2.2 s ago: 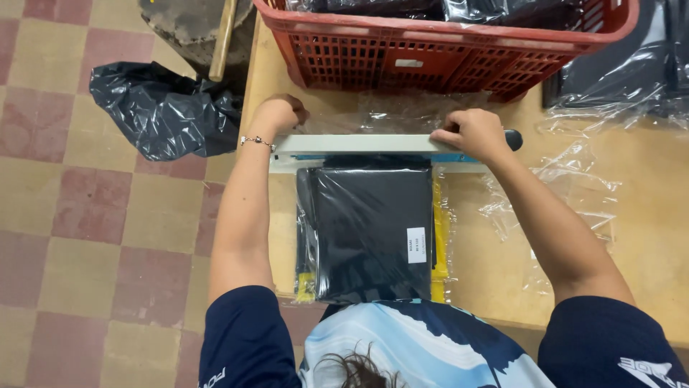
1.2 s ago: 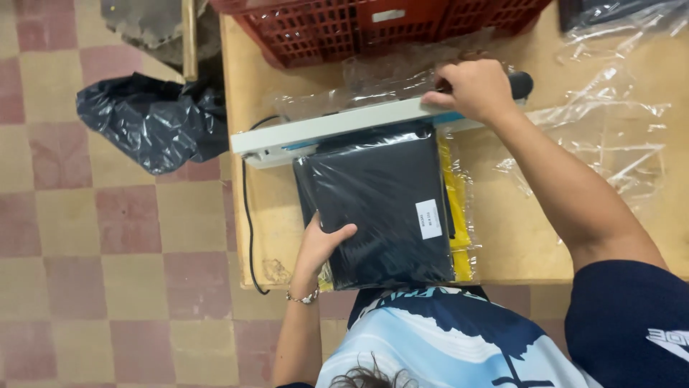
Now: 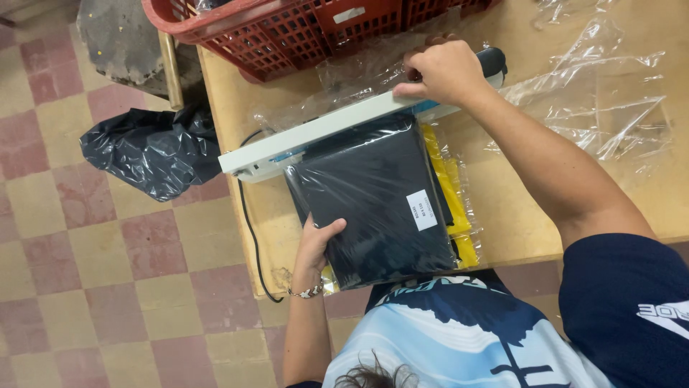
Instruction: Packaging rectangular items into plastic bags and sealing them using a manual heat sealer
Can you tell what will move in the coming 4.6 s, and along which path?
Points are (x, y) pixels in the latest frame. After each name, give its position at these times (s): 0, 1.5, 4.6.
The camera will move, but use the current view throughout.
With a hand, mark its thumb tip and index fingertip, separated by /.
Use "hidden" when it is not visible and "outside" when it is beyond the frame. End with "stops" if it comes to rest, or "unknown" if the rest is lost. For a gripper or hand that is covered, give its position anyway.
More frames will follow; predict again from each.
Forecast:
white heat sealer lever with black grip: (361, 112) (358, 116) (370, 89)
black rectangular items in clear labeled bag: (371, 203) (374, 206) outside
left hand: (344, 221)/(332, 201) (350, 222)/(335, 206) (560, 190)/(554, 181)
right hand: (391, 93)/(419, 77) (392, 93)/(413, 79) outside

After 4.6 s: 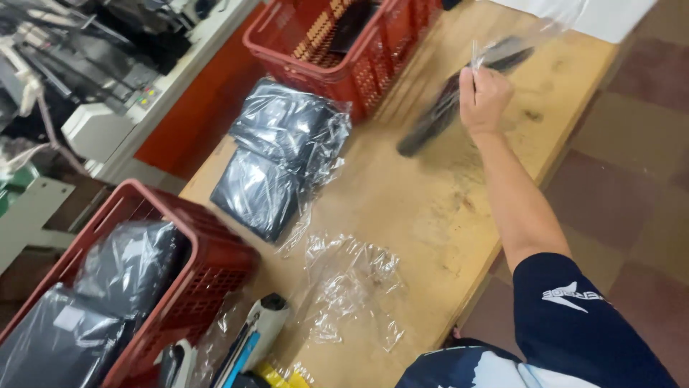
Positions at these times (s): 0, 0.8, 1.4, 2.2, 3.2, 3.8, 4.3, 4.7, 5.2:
black rectangular items in clear labeled bag: (461, 99) outside outside outside outside outside outside outside outside
left hand: outside/(304, 378) outside outside outside outside outside outside outside outside
right hand: (471, 70)/(477, 94) outside outside (259, 365)/(267, 361) (375, 266)/(380, 270) (239, 363)/(247, 357) (251, 334)/(255, 319) (245, 340)/(242, 322) (232, 334)/(227, 329)

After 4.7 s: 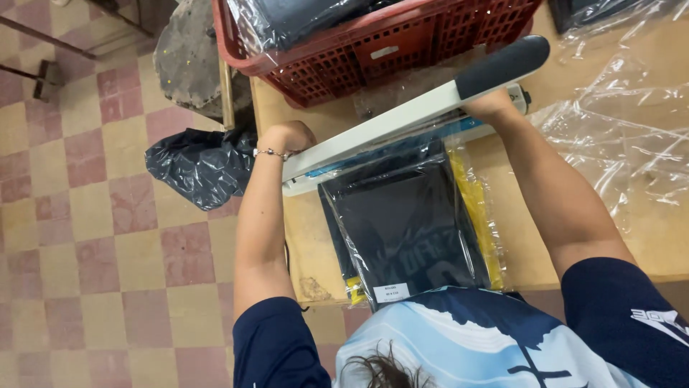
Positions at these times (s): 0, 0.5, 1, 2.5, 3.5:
white heat sealer lever with black grip: (413, 112) (413, 112) (413, 112) (381, 137) (384, 133)
black rectangular items in clear labeled bag: (407, 226) (399, 221) (400, 223) (389, 224) (390, 220)
left hand: (311, 149)/(311, 147) (304, 131)/(308, 134) (297, 138)/(305, 141) (347, 232)/(331, 232) (361, 227)/(350, 213)
right hand: (441, 105)/(445, 85) (435, 87)/(430, 78) (469, 6)/(465, 23) (413, 121)/(437, 106) (410, 118)/(433, 104)

